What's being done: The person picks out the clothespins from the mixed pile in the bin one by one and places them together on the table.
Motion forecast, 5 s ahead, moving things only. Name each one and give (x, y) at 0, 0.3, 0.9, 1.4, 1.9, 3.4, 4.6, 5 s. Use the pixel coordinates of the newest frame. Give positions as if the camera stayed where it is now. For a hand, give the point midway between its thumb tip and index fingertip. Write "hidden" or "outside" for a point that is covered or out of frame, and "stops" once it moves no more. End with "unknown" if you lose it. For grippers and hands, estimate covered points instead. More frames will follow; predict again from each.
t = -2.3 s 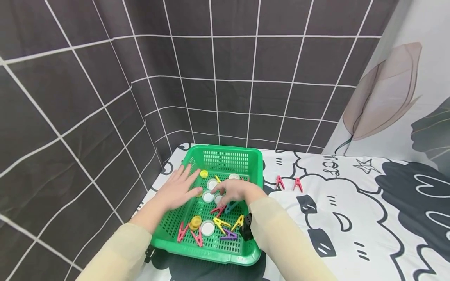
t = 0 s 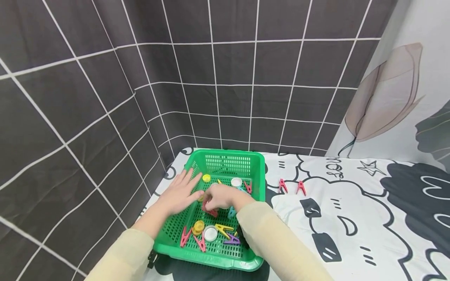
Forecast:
red clothespin: (212, 212) (217, 197) (223, 186) (226, 174) (245, 167) (314, 175) (327, 188) (327, 189)
right hand: (207, 209) (211, 187) (222, 177) (230, 165) (251, 160) (324, 177) (334, 195) (336, 199)

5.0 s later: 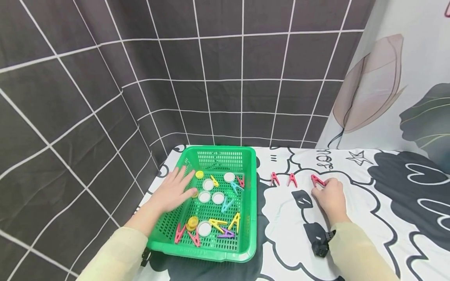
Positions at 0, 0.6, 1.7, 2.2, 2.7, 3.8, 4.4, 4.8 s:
right hand: (326, 190) (323, 192) (297, 154) (255, 152) (225, 172) (213, 215) (216, 227) (215, 229)

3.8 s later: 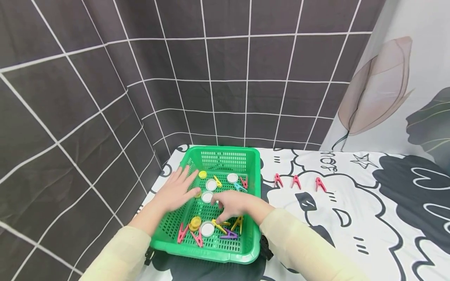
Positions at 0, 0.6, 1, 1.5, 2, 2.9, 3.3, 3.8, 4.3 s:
yellow clothespin: (219, 226) (219, 226) (219, 226) (219, 225) (214, 214) (222, 188) (242, 174) (268, 167) (294, 168)
right hand: (216, 215) (219, 228) (218, 229) (220, 230) (214, 217) (223, 190) (243, 176) (270, 169) (295, 170)

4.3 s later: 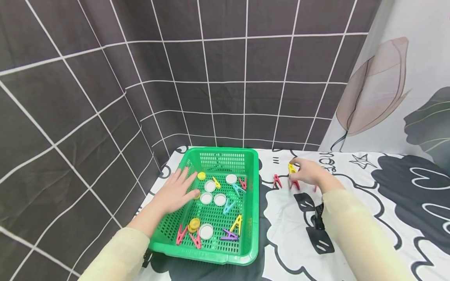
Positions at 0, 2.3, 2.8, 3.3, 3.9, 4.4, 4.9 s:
yellow clothespin: (292, 169) hidden hidden (345, 188) stops

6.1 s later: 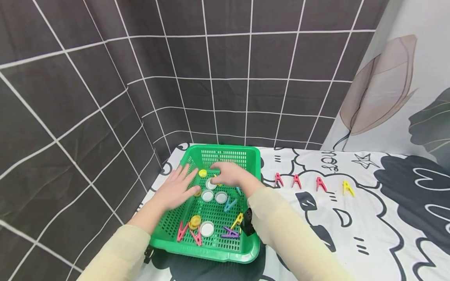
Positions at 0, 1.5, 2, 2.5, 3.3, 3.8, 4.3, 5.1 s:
pinkish-red clothespin: (182, 232) (182, 232) (182, 232) (182, 232) (185, 233) (184, 233) (186, 232) (201, 214)
right hand: (212, 175) (190, 222) (189, 226) (189, 227) (193, 231) (194, 232) (195, 231) (208, 211)

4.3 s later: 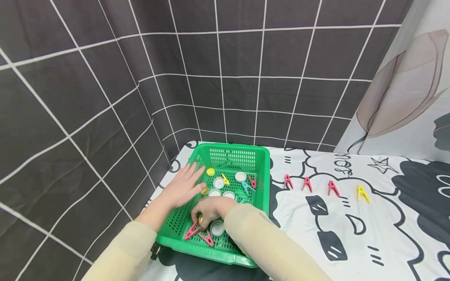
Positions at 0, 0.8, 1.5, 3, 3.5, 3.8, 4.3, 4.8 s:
pinkish-red clothespin: (193, 231) (208, 213) (222, 191) (272, 175) (283, 177) (289, 182) (294, 193) (294, 197)
right hand: (202, 230) (215, 210) (231, 190) (284, 178) (294, 182) (300, 189) (305, 202) (302, 205)

